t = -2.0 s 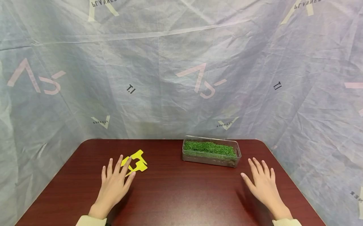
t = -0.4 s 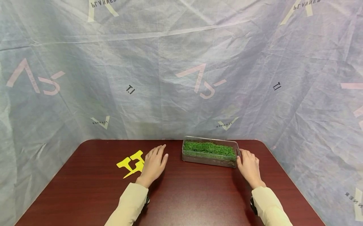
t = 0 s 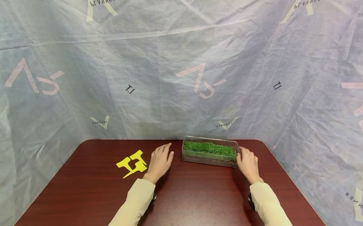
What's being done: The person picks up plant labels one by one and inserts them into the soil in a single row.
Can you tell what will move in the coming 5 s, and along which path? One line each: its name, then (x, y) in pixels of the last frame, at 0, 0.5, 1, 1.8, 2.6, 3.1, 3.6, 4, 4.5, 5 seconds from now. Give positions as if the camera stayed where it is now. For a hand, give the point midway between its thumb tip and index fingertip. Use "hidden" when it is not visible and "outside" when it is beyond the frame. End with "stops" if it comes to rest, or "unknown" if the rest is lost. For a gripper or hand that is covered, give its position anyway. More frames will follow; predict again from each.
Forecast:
clear planter tray with green grass: (210, 152) (210, 152) (210, 152) (210, 151) (207, 154) (204, 156) (201, 158) (199, 162) (194, 167) (190, 171)
left hand: (172, 148) (178, 148) (181, 149) (185, 150) (181, 150) (178, 149) (173, 152) (170, 156) (165, 162) (160, 167)
right hand: (240, 151) (240, 150) (240, 151) (240, 151) (237, 153) (234, 155) (232, 157) (229, 159) (226, 163) (223, 167)

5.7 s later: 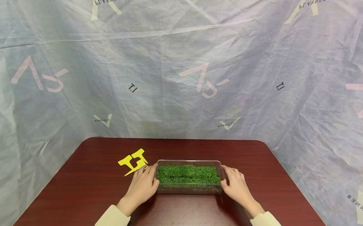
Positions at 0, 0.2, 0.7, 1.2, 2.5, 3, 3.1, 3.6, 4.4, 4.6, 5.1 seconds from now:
yellow T-shaped plant label: (140, 164) (140, 164) (140, 164) (140, 164) (140, 164) (140, 164) (140, 164) (142, 166) (143, 164) (143, 163) (146, 156)
left hand: (157, 171) (156, 172) (156, 174) (150, 166) (142, 163) (142, 164) (141, 163) (142, 163) (142, 159) (142, 158) (146, 152)
right hand: (223, 173) (223, 174) (223, 174) (223, 170) (219, 166) stops

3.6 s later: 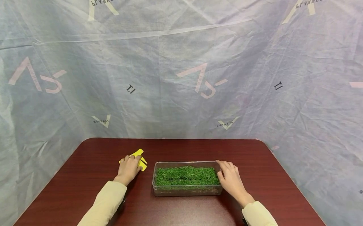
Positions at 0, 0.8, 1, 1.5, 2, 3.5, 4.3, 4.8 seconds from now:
yellow T-shaped plant label: (141, 166) (142, 164) (142, 163) (145, 156) (152, 149) (183, 154) (198, 161) (205, 165)
left hand: (142, 163) (141, 159) (142, 159) (145, 153) (151, 146) (182, 152) (197, 159) (203, 163)

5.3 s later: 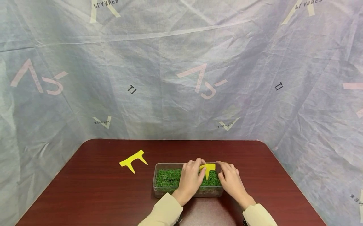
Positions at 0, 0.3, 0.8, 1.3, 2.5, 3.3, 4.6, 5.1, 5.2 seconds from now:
left hand: (207, 167) (207, 168) (208, 168) (209, 168) (209, 167) (193, 158) (145, 156) (133, 160) (132, 161)

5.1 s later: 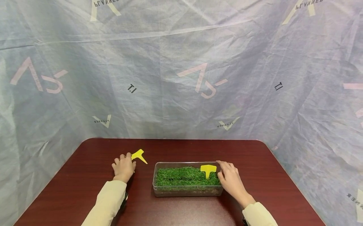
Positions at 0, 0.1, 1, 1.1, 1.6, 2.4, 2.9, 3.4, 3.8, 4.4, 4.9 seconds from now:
yellow T-shaped plant label: (127, 162) (127, 162) (127, 162) (127, 162) (127, 165) (127, 165) (129, 163) (133, 157) (140, 151) (154, 146) (168, 148)
left hand: (133, 159) (131, 160) (126, 164) (126, 165) (125, 166) (124, 162) (126, 157) (130, 153) (137, 149) (152, 143) (166, 145)

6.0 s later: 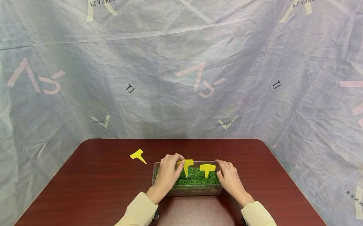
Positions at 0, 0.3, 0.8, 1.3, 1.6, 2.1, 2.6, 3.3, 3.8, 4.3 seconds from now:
left hand: (185, 162) (187, 164) (188, 167) (189, 167) (189, 167) (189, 167) (189, 166) (188, 165) (176, 159) (157, 153)

